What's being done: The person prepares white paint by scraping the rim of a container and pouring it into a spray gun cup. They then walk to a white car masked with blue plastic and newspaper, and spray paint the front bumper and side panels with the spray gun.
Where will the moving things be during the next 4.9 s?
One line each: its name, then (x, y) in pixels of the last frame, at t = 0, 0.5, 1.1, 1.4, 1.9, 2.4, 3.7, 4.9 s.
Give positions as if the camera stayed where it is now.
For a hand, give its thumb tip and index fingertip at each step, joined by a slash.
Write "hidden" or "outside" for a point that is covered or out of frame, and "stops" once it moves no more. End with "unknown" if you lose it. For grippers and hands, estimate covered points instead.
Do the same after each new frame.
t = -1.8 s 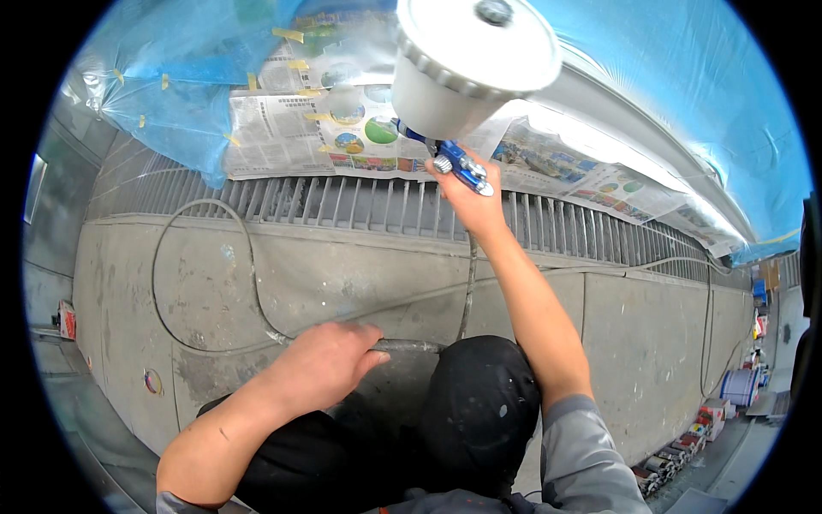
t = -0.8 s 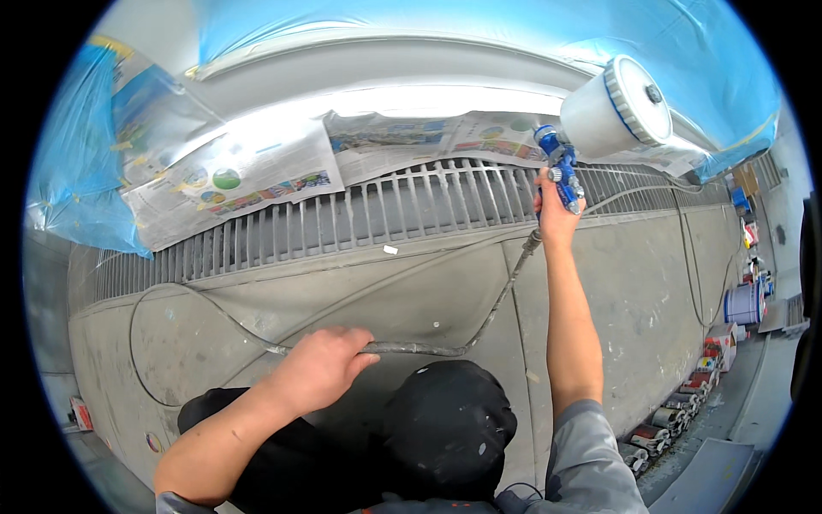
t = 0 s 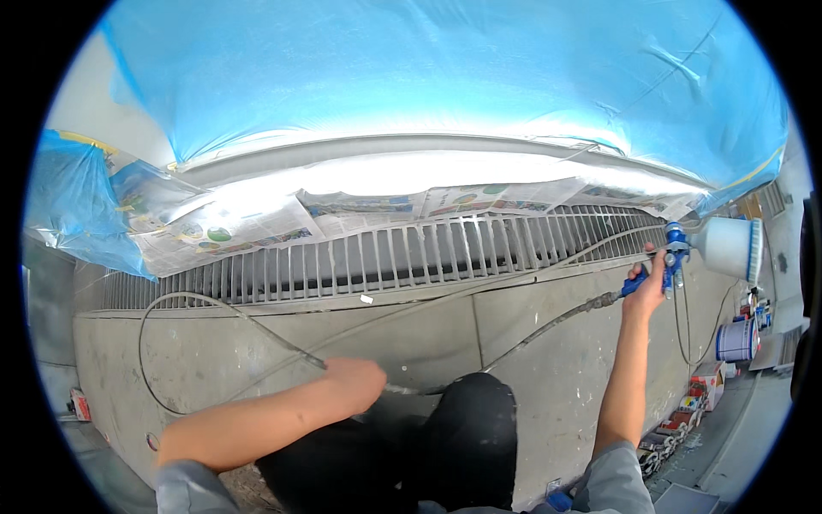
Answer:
blue spray gun with white cup: (704, 251) (771, 268) (718, 242) (713, 232) (701, 226) (723, 227) (692, 183) (741, 212)
gray air hose: (401, 389) (453, 382) (546, 368) (595, 368) (608, 386) (592, 381) (603, 360) (667, 311)
left hand: (364, 392)/(364, 391) (416, 375)/(422, 376) (509, 361)/(511, 362) (577, 373)/(571, 372) (593, 391)/(588, 389) (570, 374)/(569, 375) (594, 366)/(589, 360) (664, 316)/(661, 310)
right hand: (663, 250)/(662, 247) (734, 266)/(733, 260) (686, 251)/(683, 245) (685, 243)/(681, 239) (679, 250)/(675, 250) (696, 255)/(693, 258) (674, 230)/(669, 231) (726, 226)/(722, 232)

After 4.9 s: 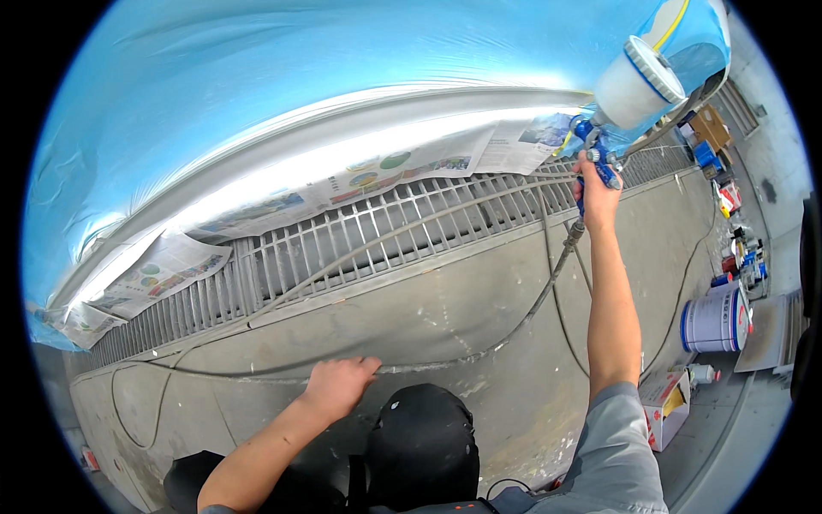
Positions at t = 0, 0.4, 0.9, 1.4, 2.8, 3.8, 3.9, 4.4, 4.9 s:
blue spray gun with white cup: (622, 108) (624, 120) (493, 123) (229, 171) (472, 126) (621, 141) (606, 139) (502, 140) (272, 174)
gray air hose: (396, 369) (379, 366) (316, 420) (258, 449) (316, 411) (378, 357) (375, 361) (314, 399) (252, 433)
left hand: (373, 383)/(372, 370) (360, 382)/(356, 370) (288, 428)/(292, 422) (231, 451)/(243, 450) (298, 421)/(292, 414) (358, 376)/(353, 361) (354, 380)/(349, 365) (286, 412)/(289, 405) (228, 440)/(235, 438)
right hand: (584, 153)/(580, 169) (585, 165)/(583, 177) (441, 211)/(451, 202) (235, 271)/(247, 244) (421, 211)/(429, 203) (581, 166)/(575, 177) (562, 172)/(557, 184) (453, 207)/(458, 202) (268, 262)/(282, 237)

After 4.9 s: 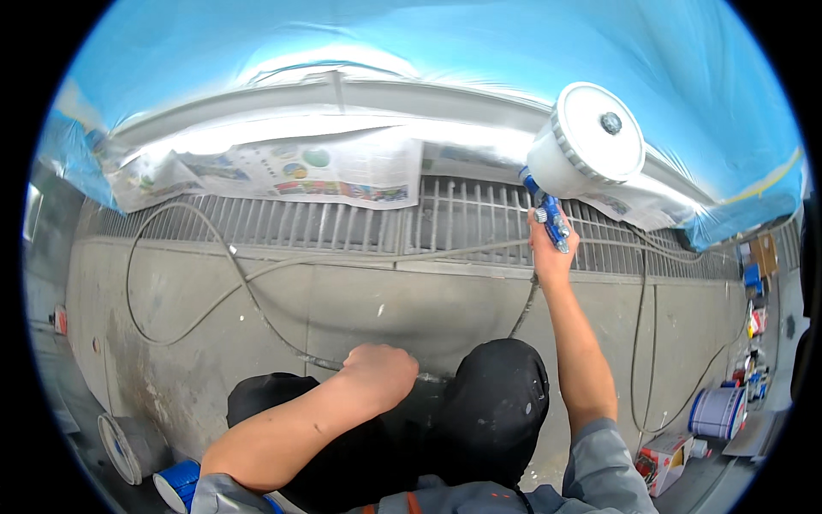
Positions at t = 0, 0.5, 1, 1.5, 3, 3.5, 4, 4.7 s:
blue spray gun with white cup: (575, 154) (275, 145) (566, 191) (735, 272) (755, 268) (607, 271) (574, 236) (774, 286)
gray air hose: (430, 378) (389, 369) (472, 357) (539, 351) (574, 361) (523, 341) (509, 320) (576, 429)
left hand: (388, 382)/(392, 382) (344, 380)/(348, 381) (441, 353)/(446, 349) (528, 351)/(526, 345) (564, 363)/(560, 358) (568, 370)/(570, 359) (556, 352)/(550, 345) (548, 419)/(542, 403)
right hand: (530, 216)/(542, 203) (328, 215)/(320, 175) (601, 256)/(607, 225) (710, 280)/(706, 282) (732, 267)/(729, 263) (642, 292)/(634, 268) (608, 276)/(600, 255) (758, 302)/(756, 288)

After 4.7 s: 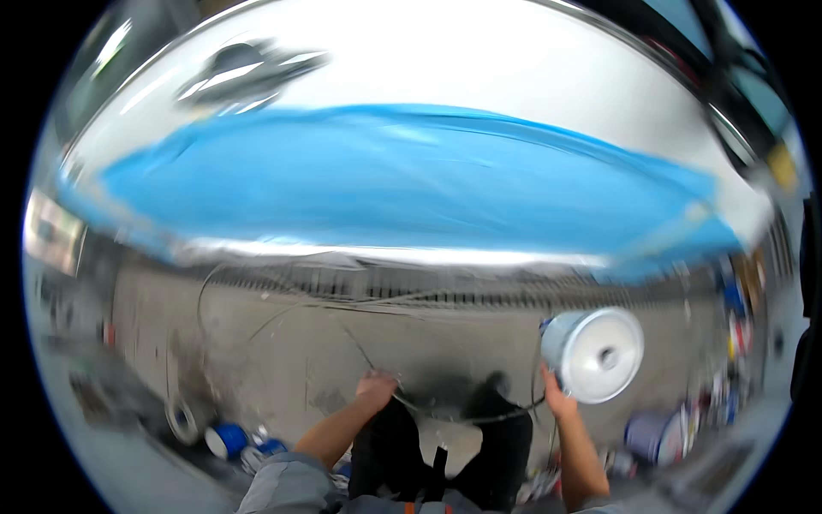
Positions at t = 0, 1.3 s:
blue spray gun with white cup: (588, 356) (672, 444)
gray air hose: (414, 406) (660, 402)
left hand: (392, 394)/(395, 386) (563, 327)/(555, 324)
right hand: (552, 365)/(558, 354) (660, 476)/(679, 468)

